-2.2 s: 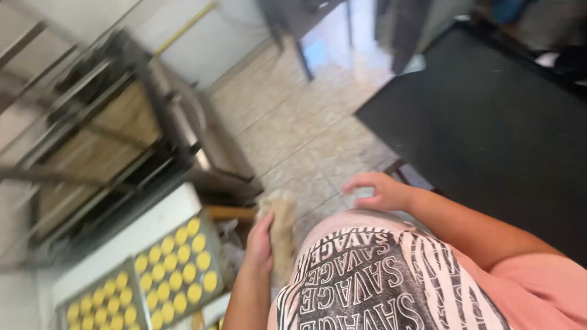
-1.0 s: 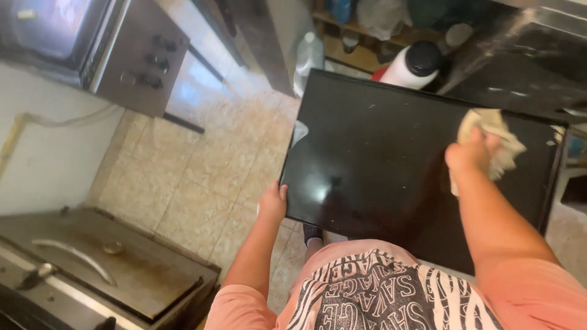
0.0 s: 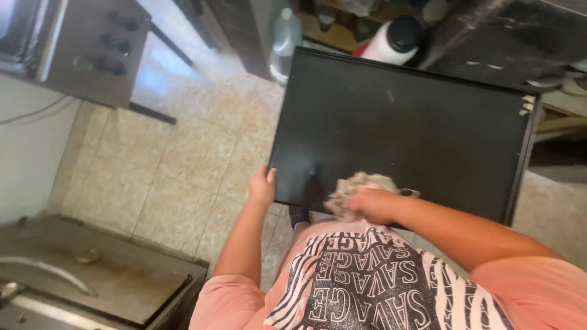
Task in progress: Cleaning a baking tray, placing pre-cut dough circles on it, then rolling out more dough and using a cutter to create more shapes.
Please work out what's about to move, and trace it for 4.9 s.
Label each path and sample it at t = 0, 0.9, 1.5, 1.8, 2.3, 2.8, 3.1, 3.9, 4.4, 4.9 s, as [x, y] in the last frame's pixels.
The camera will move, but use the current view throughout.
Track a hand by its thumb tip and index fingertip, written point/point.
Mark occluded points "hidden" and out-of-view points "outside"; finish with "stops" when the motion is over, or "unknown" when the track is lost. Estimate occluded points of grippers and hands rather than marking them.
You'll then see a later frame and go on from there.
beige cleaning cloth: [360, 194] [370, 84] [524, 246] outside [559, 78] [550, 78] [539, 183] [502, 319] [422, 246] outside
left hand: [273, 170]/[269, 168] [272, 169]/[269, 168] [273, 168]/[267, 165] [275, 167]/[268, 171] [281, 189]/[270, 191] [281, 183]/[272, 190] [285, 187]/[276, 193] [274, 186]/[275, 189] [274, 187]/[276, 189] [277, 187]/[279, 187]
right hand: [364, 216]/[358, 217] [345, 111]/[354, 81] [523, 252]/[520, 255] outside [547, 94]/[556, 76] [525, 105]/[533, 81] [521, 203]/[518, 182] [491, 283]/[488, 287] [408, 243]/[400, 219] [550, 281]/[559, 276]

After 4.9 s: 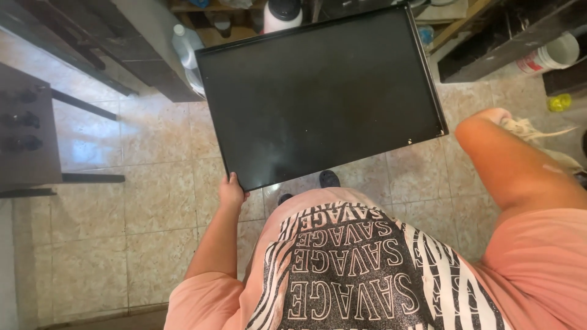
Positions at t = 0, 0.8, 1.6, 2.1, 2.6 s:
large black baking tray: [321, 96] [311, 100] [306, 101] [339, 98] [344, 103]
beige cleaning cloth: [525, 133] [449, 151] [485, 171] [432, 166] [436, 162]
left hand: [232, 174]/[236, 176] [223, 175]/[221, 179] [223, 169]/[218, 176] [288, 150]/[278, 142] [429, 168]/[421, 156]
right hand: [478, 145]/[484, 139] [445, 142]/[443, 143] [494, 164]/[475, 152] [431, 160]/[433, 153] [439, 168]/[429, 154]

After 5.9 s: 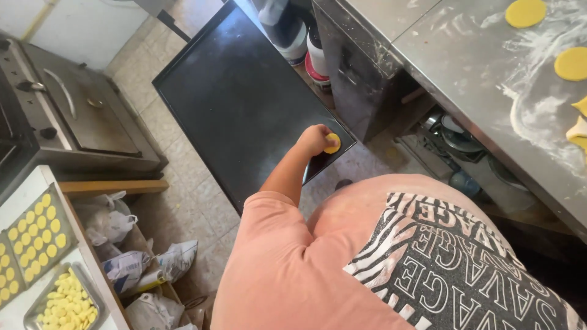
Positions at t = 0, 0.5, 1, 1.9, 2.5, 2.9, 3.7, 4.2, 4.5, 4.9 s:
yellow dough circle: [526, 13] [526, 13] [519, 26] [362, 107] [308, 164] stops
yellow dough circle: [572, 63] [572, 63] [572, 63] [572, 63] [534, 76] [509, 85] [279, 174] [289, 176] stops
yellow dough circle: hidden outside outside outside hidden hidden outside [427, 52] [375, 77] [310, 109]
left hand: [338, 145]/[331, 136] [333, 122]/[327, 115] [519, 26]/[518, 1] [364, 110]/[360, 98] [311, 168]/[308, 160] [321, 153]/[314, 142] [282, 176]/[279, 176] [293, 180]/[288, 170] [291, 176]/[283, 166] [284, 169]/[277, 162]

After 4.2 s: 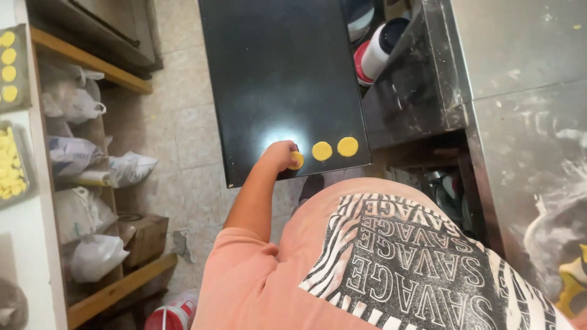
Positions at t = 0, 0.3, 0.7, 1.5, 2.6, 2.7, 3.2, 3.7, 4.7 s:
yellow dough circle: [505, 128] [444, 123] [364, 117] [268, 165] [273, 170] stops
yellow dough circle: hidden hidden hidden hidden [488, 86] [402, 99] [340, 126] [345, 130] [345, 130]
left hand: [298, 167]/[297, 154] [297, 162]/[293, 147] [297, 154]/[292, 142] [271, 168]/[271, 159] [256, 165]/[256, 162] [257, 166]/[256, 163] [241, 167]/[242, 163] [282, 134]/[285, 129] outside

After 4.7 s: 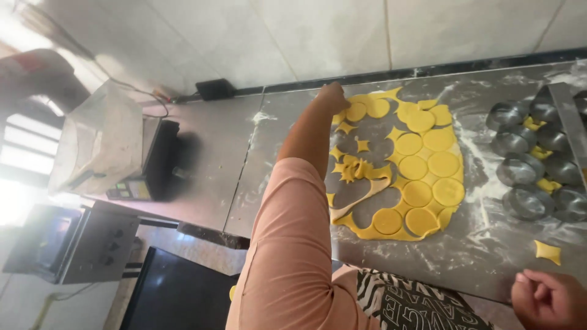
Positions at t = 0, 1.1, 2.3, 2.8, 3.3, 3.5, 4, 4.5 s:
yellow dough circle: [338, 116] [339, 123] [194, 266] [212, 327] outside stops
yellow dough circle: [356, 111] [356, 111] [356, 111] [356, 111] [356, 111] [356, 111] [350, 122] [363, 124]
left hand: [349, 105]/[339, 97] [346, 122]/[345, 109] [208, 260]/[208, 252] [222, 322]/[222, 315] [202, 291]/[195, 288] [231, 241]/[226, 233] [353, 122]/[342, 112] [363, 126]/[360, 119]
right hand: [522, 279]/[525, 277] [510, 299]/[517, 311] unknown

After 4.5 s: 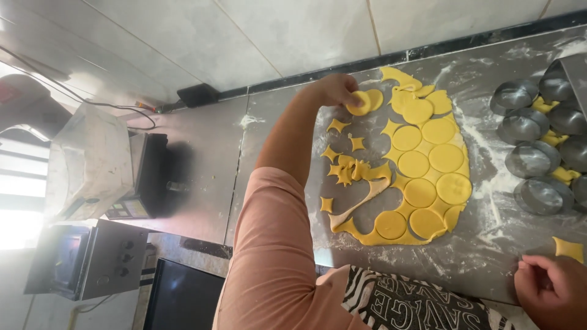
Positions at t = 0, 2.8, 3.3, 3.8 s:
yellow dough circle: [359, 103] outside stops
yellow dough circle: [373, 99] outside outside outside
left hand: [359, 105]/[355, 97] [219, 319]/[214, 311] [186, 314]/[177, 309] [263, 262]/[262, 252]

